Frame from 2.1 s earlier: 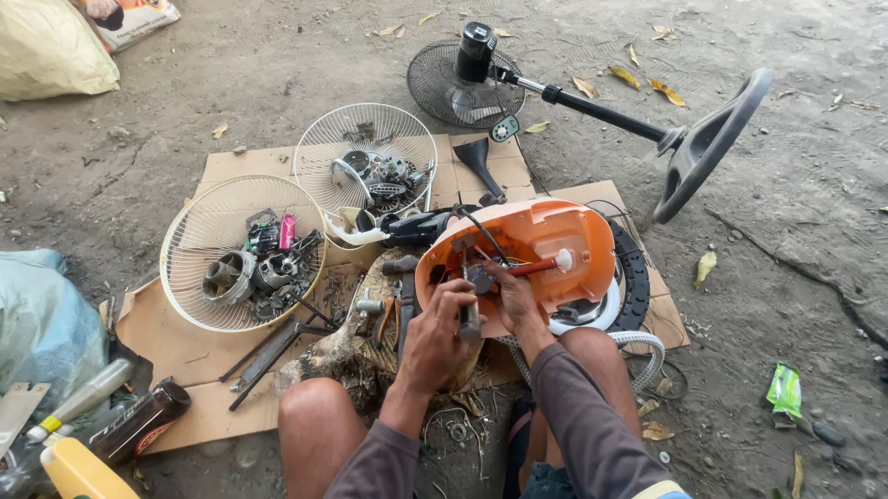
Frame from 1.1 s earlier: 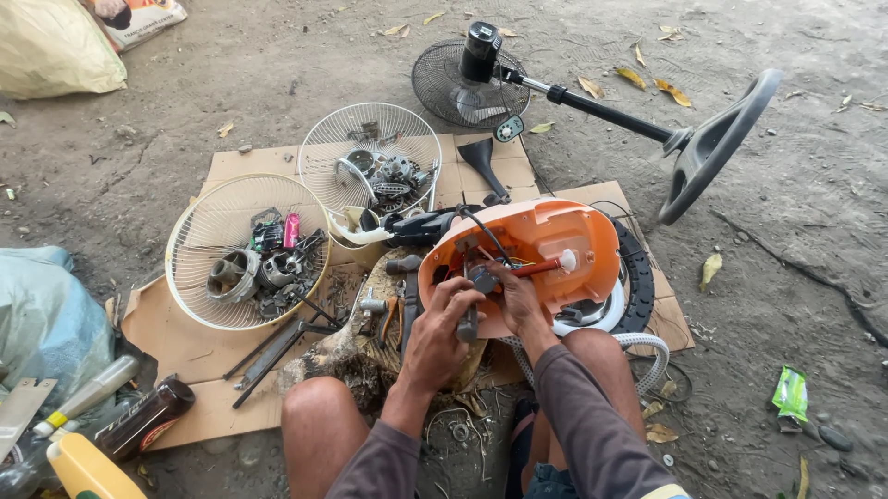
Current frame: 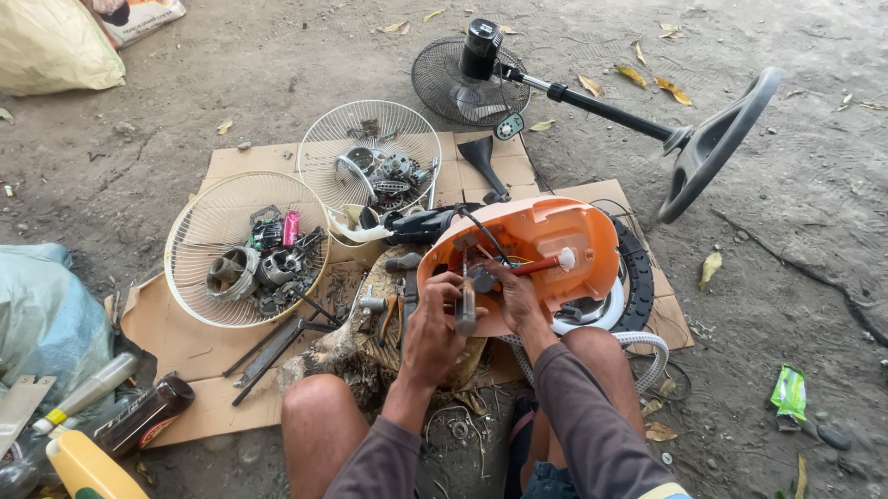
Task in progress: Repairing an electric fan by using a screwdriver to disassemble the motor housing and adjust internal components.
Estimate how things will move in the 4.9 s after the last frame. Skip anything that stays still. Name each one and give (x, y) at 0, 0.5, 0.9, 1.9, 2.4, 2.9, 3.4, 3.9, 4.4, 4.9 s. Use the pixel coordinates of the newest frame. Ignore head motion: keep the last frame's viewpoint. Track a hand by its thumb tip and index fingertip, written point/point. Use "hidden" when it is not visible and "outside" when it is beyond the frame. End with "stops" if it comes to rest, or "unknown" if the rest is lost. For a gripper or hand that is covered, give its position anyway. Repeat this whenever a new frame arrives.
left hand: (481, 304)/(457, 290) (470, 309)/(479, 289) (477, 308)/(483, 293) (485, 304)/(458, 291) (468, 303)/(479, 284) (477, 305)/(482, 292) (483, 306)/(478, 296) (480, 303)/(462, 290) (462, 306)/(472, 280) (465, 320)/(479, 289)

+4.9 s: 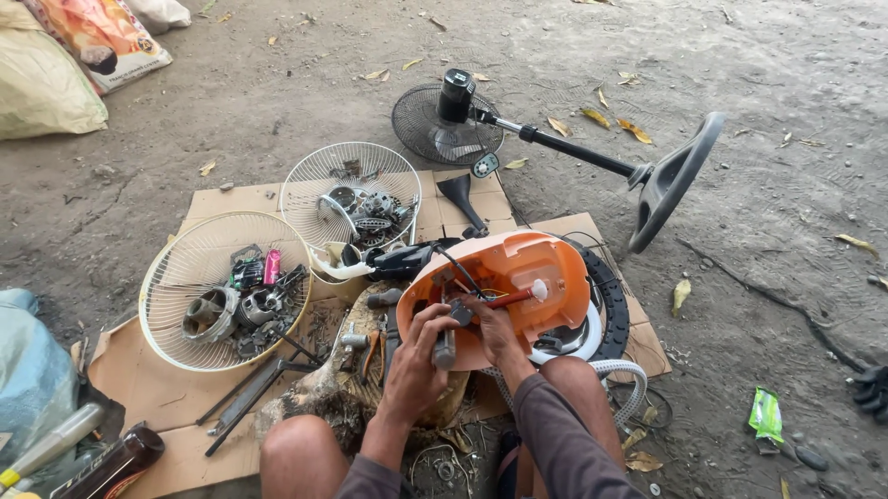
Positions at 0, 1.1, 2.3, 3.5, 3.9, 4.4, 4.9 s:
left hand: (444, 355)/(456, 324) (448, 344)/(453, 329) (455, 356)/(462, 339) (460, 344)/(459, 329) (454, 335)/(441, 322) (457, 343)/(455, 324) (445, 348)/(459, 320)

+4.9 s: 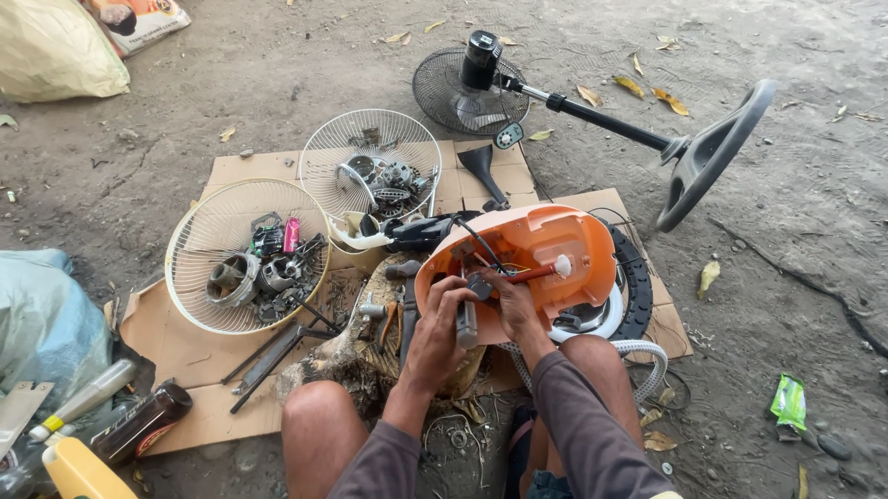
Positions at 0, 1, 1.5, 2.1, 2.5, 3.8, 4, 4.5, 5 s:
gray-handled screwdriver: (466, 316) (451, 319) (448, 322) (452, 317) (459, 305) (446, 312) (456, 317) (442, 313) (448, 309)
left hand: (462, 322)/(477, 295) (475, 310)/(454, 294) (481, 315)/(464, 290) (461, 316)/(466, 281) (455, 300)/(462, 274) (468, 302)/(460, 287) (468, 308)/(466, 298) (462, 300)/(455, 293) (468, 303)/(461, 286)

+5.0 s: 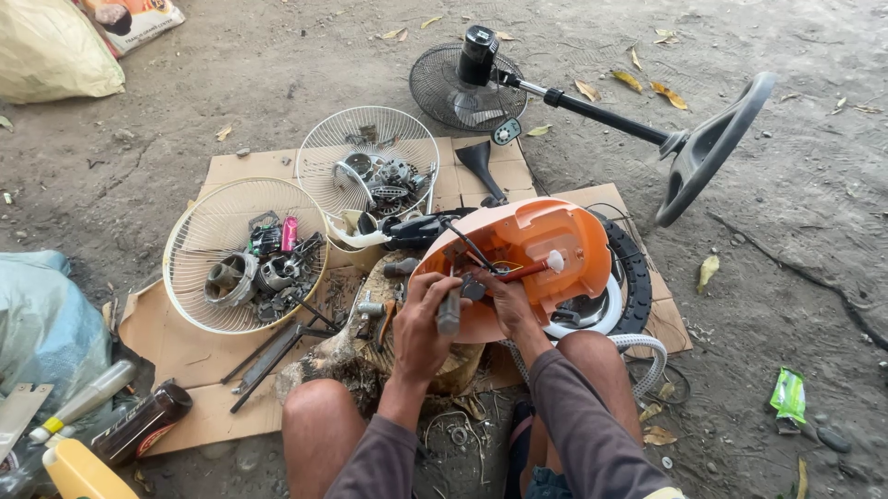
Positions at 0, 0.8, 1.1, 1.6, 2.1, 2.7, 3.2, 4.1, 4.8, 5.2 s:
gray-handled screwdriver: (448, 306) (447, 308) (442, 314) (446, 319) (447, 320) (439, 299) (442, 296) (453, 314) (451, 333) (448, 332)
left hand: (468, 300)/(462, 283) (461, 299)/(457, 287) (473, 303)/(457, 292) (474, 300)/(467, 298) (474, 302)/(472, 296) (457, 289)/(450, 273) (462, 292)/(441, 271) (464, 303)/(460, 287) (463, 319)/(469, 308) (460, 323)/(469, 308)

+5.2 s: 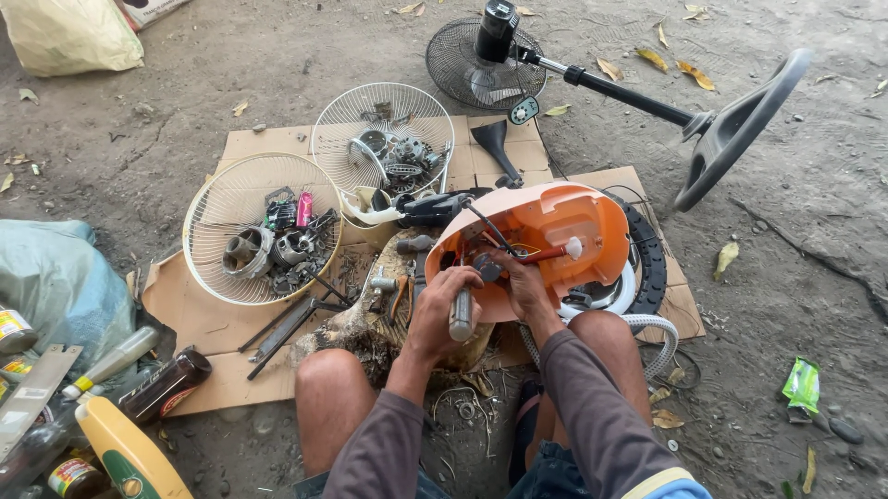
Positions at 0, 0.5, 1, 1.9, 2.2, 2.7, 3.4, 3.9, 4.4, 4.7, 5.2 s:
gray-handled screwdriver: (461, 309) (453, 300) (463, 290) (464, 291) (465, 287) (471, 283) (468, 282) (470, 287) (472, 285) stops
left hand: (473, 300)/(482, 285) (479, 285)/(467, 279) (477, 286)/(475, 257) (479, 293)/(469, 270) (490, 291)/(476, 258) (460, 282)/(482, 269) (459, 283)/(474, 274) (468, 284)/(487, 270) (469, 286)/(487, 272) (468, 287)/(464, 276) (466, 284)/(477, 270)

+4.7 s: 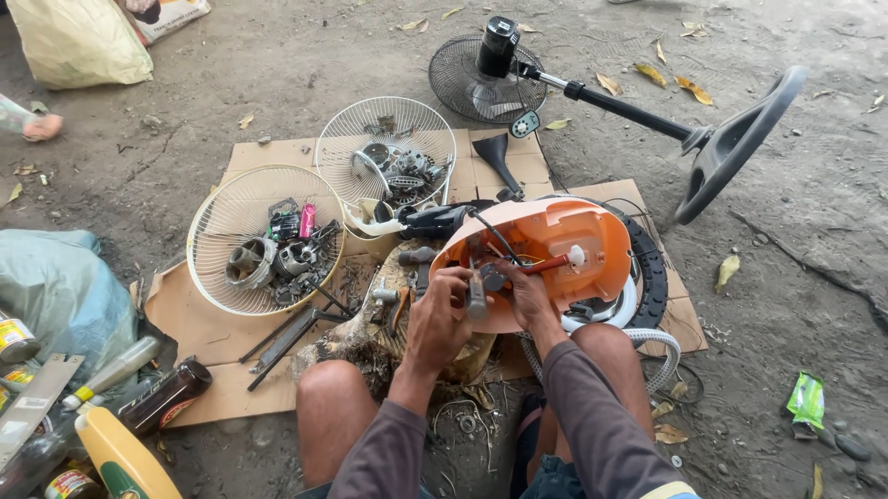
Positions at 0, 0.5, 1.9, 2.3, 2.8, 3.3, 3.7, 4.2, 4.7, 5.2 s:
gray-handled screwdriver: (476, 291) (472, 292) (459, 291) (469, 291) (471, 294) (467, 294) (454, 288) (460, 287) (446, 291) (450, 297)
left hand: (470, 299)/(465, 288) (467, 296)/(478, 282) (468, 284)/(471, 273) (458, 296)/(471, 280) (463, 293)/(493, 277) (463, 300)/(481, 280) (463, 278)/(466, 266) (464, 286)/(459, 261) (466, 285)/(461, 269) (478, 296)/(466, 277)

